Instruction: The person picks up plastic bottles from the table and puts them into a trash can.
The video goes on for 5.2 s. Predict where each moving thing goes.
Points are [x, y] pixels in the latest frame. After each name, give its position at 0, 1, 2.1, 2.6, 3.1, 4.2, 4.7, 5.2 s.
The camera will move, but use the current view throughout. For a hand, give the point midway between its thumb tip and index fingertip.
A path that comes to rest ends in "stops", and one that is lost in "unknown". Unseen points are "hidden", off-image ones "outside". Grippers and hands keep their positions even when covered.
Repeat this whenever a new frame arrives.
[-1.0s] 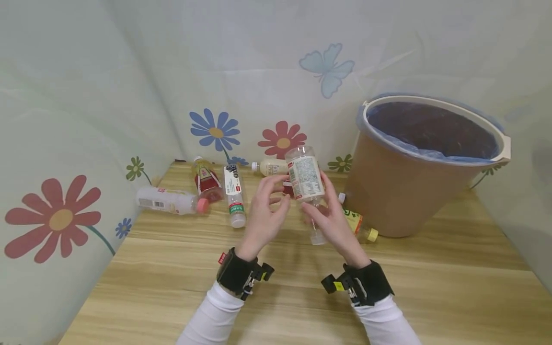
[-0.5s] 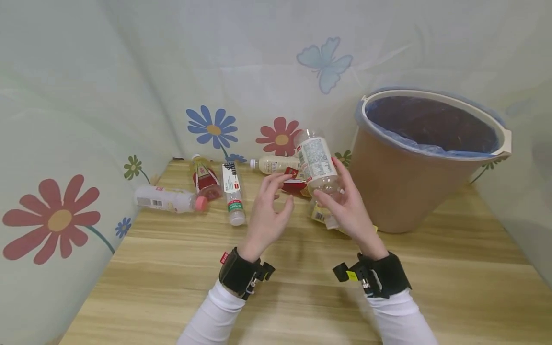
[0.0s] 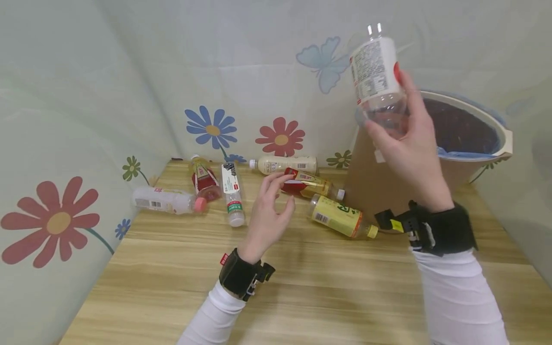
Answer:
clear round bottle with white label: [379, 88] [412, 112] [424, 141] stops
clear square bottle with black and white label: [232, 192] [232, 192] [232, 192] [232, 192] [232, 192] [232, 192] [234, 190] [244, 191]
white bottle with pink cap: [168, 200] [168, 200] [168, 200] [168, 200] [168, 200] [174, 189] stops
left hand: [297, 187] [299, 189] [256, 179] [232, 182] [227, 189] [224, 198] [239, 194] [248, 205]
right hand: [383, 100] [417, 115] [331, 179] [320, 192] [315, 193] stops

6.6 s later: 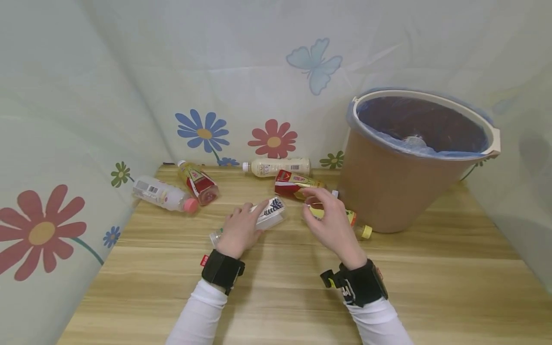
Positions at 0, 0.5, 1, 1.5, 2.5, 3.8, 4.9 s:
clear square bottle with black and white label: [255, 219] [260, 213] [271, 197] [278, 192] [295, 201] [339, 128] [425, 96]
left hand: [271, 215] [272, 208] [277, 187] [278, 181] [281, 188] [296, 182] [294, 188]
right hand: [306, 198] [307, 196] [309, 190] [297, 190] [299, 190] [341, 123] [423, 94]

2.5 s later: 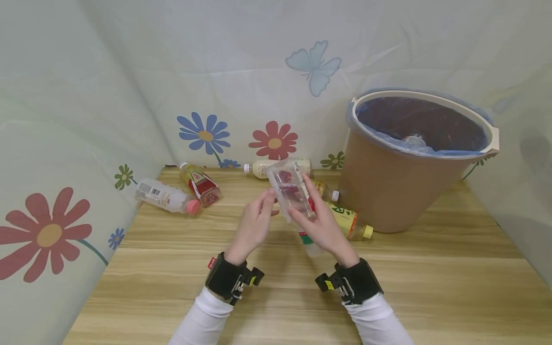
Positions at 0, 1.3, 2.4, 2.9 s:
clear square bottle with black and white label: [296, 201] [338, 128] [423, 96] [378, 126]
left hand: [281, 189] [297, 182] [295, 188] [289, 186]
right hand: [300, 191] [340, 124] [421, 94] [415, 93]

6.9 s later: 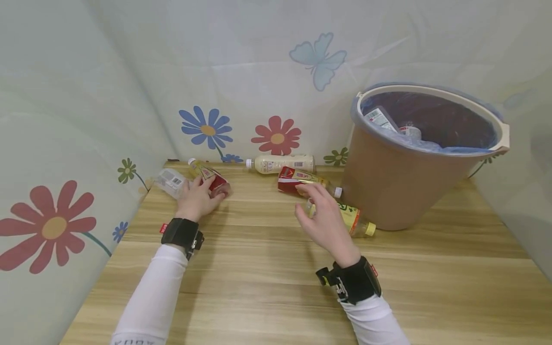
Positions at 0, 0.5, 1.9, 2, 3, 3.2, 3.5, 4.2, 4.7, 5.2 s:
white bottle with pink cap: [179, 188] [191, 193] [259, 224] [259, 224] [263, 211] [262, 202] [264, 182] [285, 184] [292, 187] [301, 186]
left hand: [225, 184] [227, 197] [281, 218] [279, 219] [273, 213] [272, 204] [273, 183] [291, 182] stops
right hand: [299, 195] [299, 196] [306, 193] [306, 193] [306, 193] [306, 192] [309, 188] [312, 178] stops

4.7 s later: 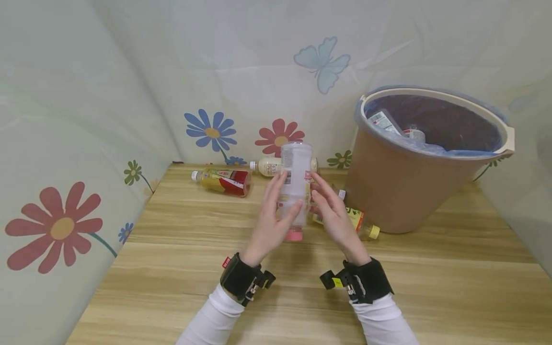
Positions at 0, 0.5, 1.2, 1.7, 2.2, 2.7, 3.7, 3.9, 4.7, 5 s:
white bottle with pink cap: [296, 189] [305, 188] [305, 191] [309, 189] [317, 156] [354, 83] [382, 114] [405, 121] stops
left hand: [298, 186] [295, 186] [289, 186] [289, 188] [298, 183] [320, 179] [312, 182] [309, 181] [291, 186] [293, 191]
right hand: [315, 181] [315, 181] [312, 183] [316, 183] [323, 155] [365, 91] [419, 86] [414, 92] [349, 176] [340, 191]

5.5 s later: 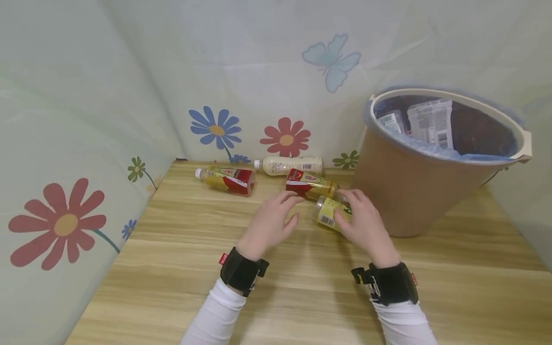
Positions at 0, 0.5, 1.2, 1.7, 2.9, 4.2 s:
yellow bottle with yellow cap: [342, 217] [343, 218] [337, 225] [322, 233] [320, 235] [303, 211]
left hand: [304, 205] [301, 205] [300, 205] [294, 202] [294, 202] [297, 182]
right hand: [339, 200] [334, 204] [331, 215] [316, 221] [318, 227] [304, 206]

